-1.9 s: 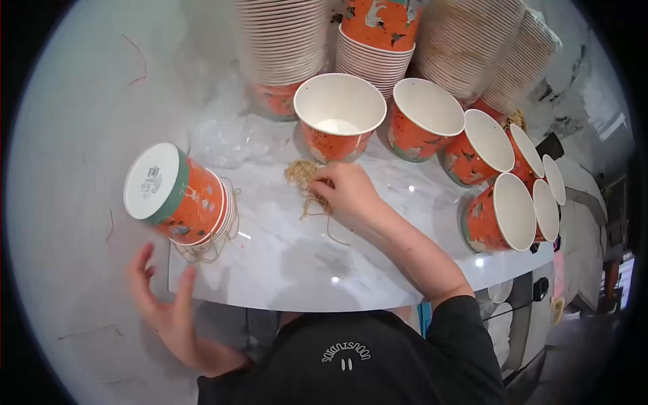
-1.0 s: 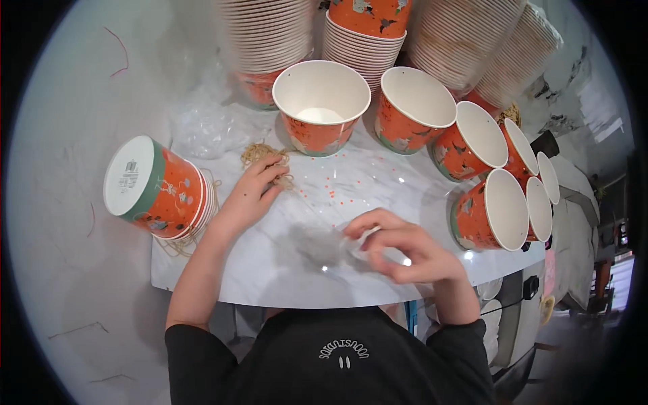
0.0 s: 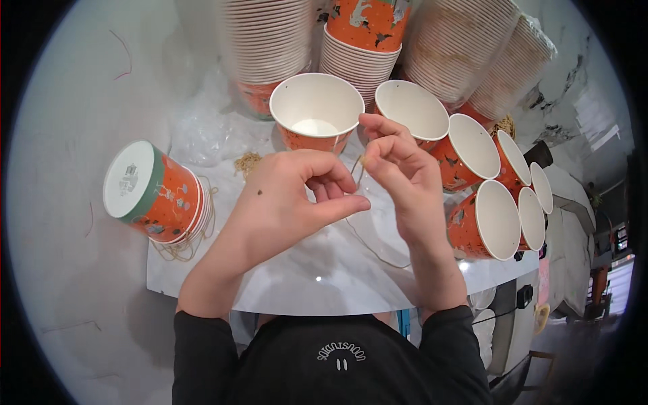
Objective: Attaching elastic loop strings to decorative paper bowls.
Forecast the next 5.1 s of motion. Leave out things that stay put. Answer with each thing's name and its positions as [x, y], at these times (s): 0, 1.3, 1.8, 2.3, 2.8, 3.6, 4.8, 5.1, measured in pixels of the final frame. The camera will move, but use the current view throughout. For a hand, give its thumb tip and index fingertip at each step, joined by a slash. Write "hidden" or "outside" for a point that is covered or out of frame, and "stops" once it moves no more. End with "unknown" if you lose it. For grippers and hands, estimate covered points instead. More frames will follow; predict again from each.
orange patterned paper bowl: [316, 113] [316, 113] [316, 113] [353, 177] [338, 200] [328, 201] stops
tan elastic string: [356, 233] [367, 231] [385, 222] [391, 254] [383, 243] stops
left hand: [354, 207]/[347, 195] [328, 174]/[322, 196] [325, 137]/[327, 116] [298, 186]/[308, 174] [332, 204]/[345, 176] [327, 191]/[340, 169] [339, 205]/[344, 172] [343, 189]/[350, 170]
right hand: [367, 163]/[366, 166] [348, 188]/[346, 177] [399, 151]/[398, 145] [396, 161]/[395, 155] [359, 183]/[357, 178] [355, 187]/[350, 172] [357, 176]/[361, 164] [359, 178]/[360, 166]

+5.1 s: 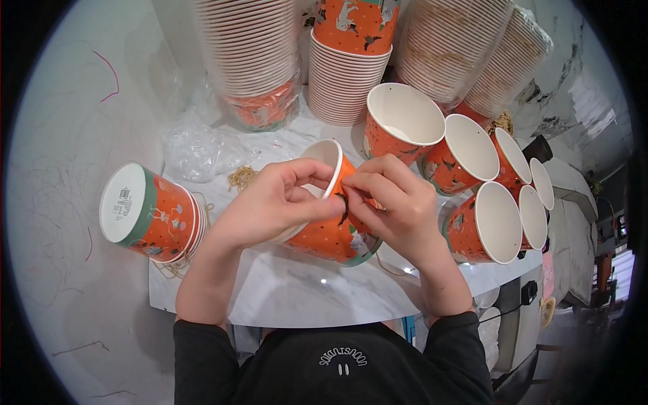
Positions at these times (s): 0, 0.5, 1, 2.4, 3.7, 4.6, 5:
orange patterned paper bowl: [326, 220] [325, 215] [322, 239] [333, 263] [356, 262] [351, 256] [347, 263]
tan elastic string: [383, 263] [383, 264] [357, 223] [355, 182] [343, 188] [340, 191] [336, 193]
left hand: [337, 206]/[344, 184] [327, 186]/[336, 186] [325, 218]/[327, 219] [336, 193]/[343, 193] [350, 185]/[330, 157] [332, 188]/[338, 179] [327, 197]/[329, 189]
right hand: [354, 193]/[354, 182] [350, 198]/[350, 184] [347, 238]/[346, 215] [398, 185]/[389, 169] [355, 185]/[351, 175] [348, 181]/[345, 178] [340, 189]/[337, 189]

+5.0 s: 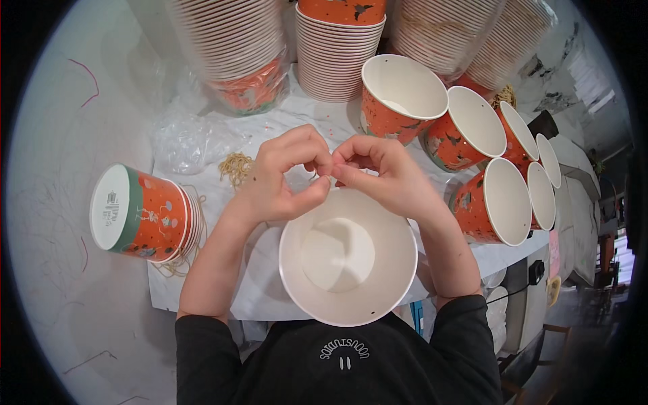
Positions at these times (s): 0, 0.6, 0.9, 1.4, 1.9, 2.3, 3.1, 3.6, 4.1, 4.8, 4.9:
orange patterned paper bowl: [347, 255] [343, 252] [345, 257] [346, 252] [347, 249] [345, 254] [344, 258] [340, 259] [339, 258] [323, 261] [323, 261]
tan elastic string: [332, 176] [332, 175] [333, 182] [333, 172] [336, 173] [333, 178] [326, 179] [319, 180] [321, 175] [316, 186] [316, 186]
left hand: [322, 181]/[323, 172] [325, 157]/[327, 167] [328, 162]/[333, 172] [325, 167]/[332, 170] [325, 154]/[332, 160] [325, 165]/[330, 171] [319, 170]/[321, 171] [311, 166]/[312, 167] [316, 154]/[318, 143] [322, 157]/[305, 109] [320, 157]/[302, 109]
right hand: [335, 171]/[333, 171] [343, 175]/[348, 168] [346, 180]/[351, 174] [347, 174]/[341, 161] [348, 173]/[355, 166] [344, 175]/[352, 166] [333, 188]/[338, 179] [338, 199]/[340, 193] [340, 197]/[343, 186] [325, 180]/[325, 171] [325, 182]/[325, 173]

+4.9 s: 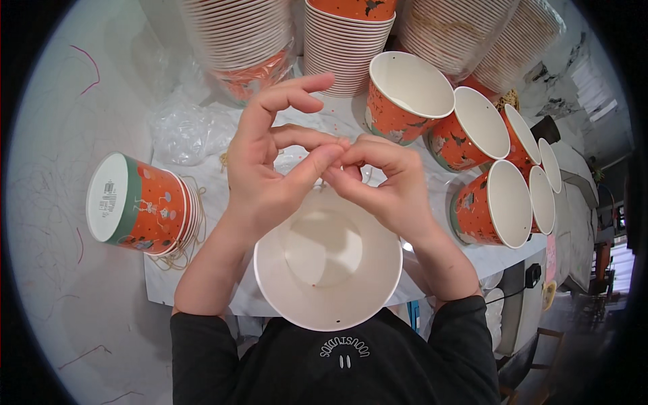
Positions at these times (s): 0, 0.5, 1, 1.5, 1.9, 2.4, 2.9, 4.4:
orange patterned paper bowl: [328, 257] [323, 264] [346, 257] [343, 209] [324, 182] [325, 169] [324, 168] [317, 161]
tan elastic string: [323, 180] [302, 168] [385, 167] [338, 191] [386, 144] [359, 162] [372, 171] [334, 141]
left hand: [328, 151]/[314, 101] [311, 133]/[283, 92] [346, 202]/[352, 155] [316, 157]/[332, 141] [282, 131]/[299, 122] [294, 122]/[302, 102] [353, 181]/[363, 174] [333, 212]/[356, 185]
right hand: [332, 177]/[332, 167] [316, 202]/[308, 185] [441, 98]/[411, 103] [313, 244]/[300, 264] [489, 167]/[449, 165] [424, 166]/[413, 167] [405, 175]/[399, 178] [404, 168]/[407, 158]

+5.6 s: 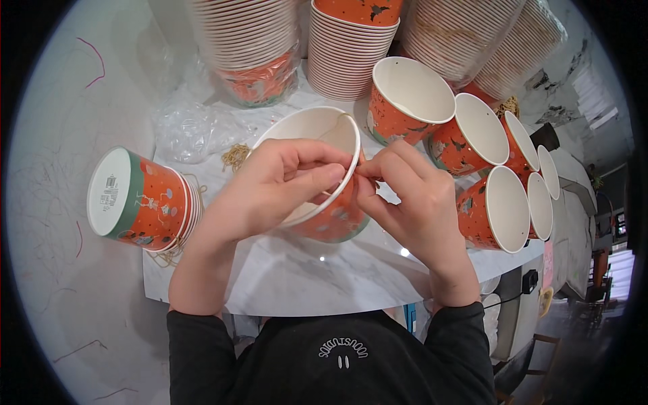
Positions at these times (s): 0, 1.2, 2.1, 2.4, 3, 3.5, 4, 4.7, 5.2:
orange patterned paper bowl: [316, 180] [320, 197] [326, 248] [327, 245] [324, 242] [325, 242] [322, 245] stops
tan elastic string: [342, 124] [355, 172] [281, 269] [334, 244] [293, 254] [298, 255] [293, 245] stops
left hand: [344, 183]/[356, 164] [346, 157]/[359, 167] [338, 181]/[343, 158] [330, 162]/[316, 162] [329, 166]/[320, 162] [314, 178]/[314, 171] [324, 174]/[320, 165] [324, 173]/[317, 176] [332, 166]/[330, 174]
right hand: [363, 180]/[373, 176] [375, 181]/[367, 148] [368, 200]/[365, 187] [358, 188]/[353, 180] [349, 175]/[343, 172] [351, 151]/[345, 143] [342, 169]/[340, 150] [342, 188]/[347, 176] [341, 187]/[345, 178]

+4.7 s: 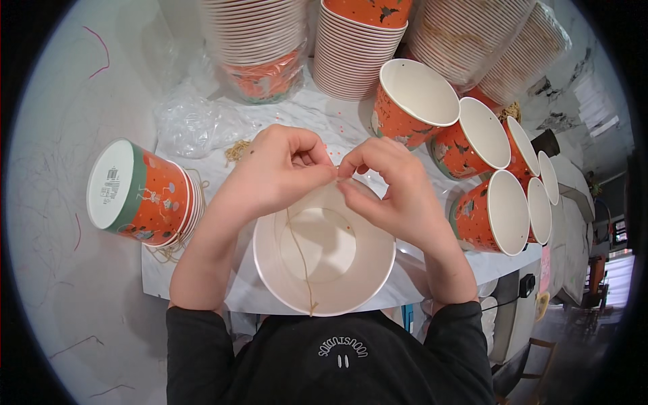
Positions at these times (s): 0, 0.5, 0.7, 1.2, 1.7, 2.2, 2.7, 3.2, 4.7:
orange patterned paper bowl: [325, 244] [325, 247] [328, 261] [328, 259] [329, 258] [328, 261] [324, 255] [326, 251] [321, 247]
left hand: [329, 172]/[323, 174] [339, 165]/[335, 173] [333, 173]/[329, 182] [343, 185]/[343, 180] [341, 176]/[336, 176] [328, 182]/[330, 180] [326, 170]/[328, 170] [333, 166]/[333, 167] [330, 160]/[329, 163]
right hand: [348, 188]/[353, 176] [347, 186]/[351, 178] [347, 196]/[350, 185] [355, 196]/[359, 186] [353, 190]/[356, 180] [348, 191]/[351, 183] [345, 180]/[348, 173] [346, 169]/[348, 164] [331, 190]/[350, 170]

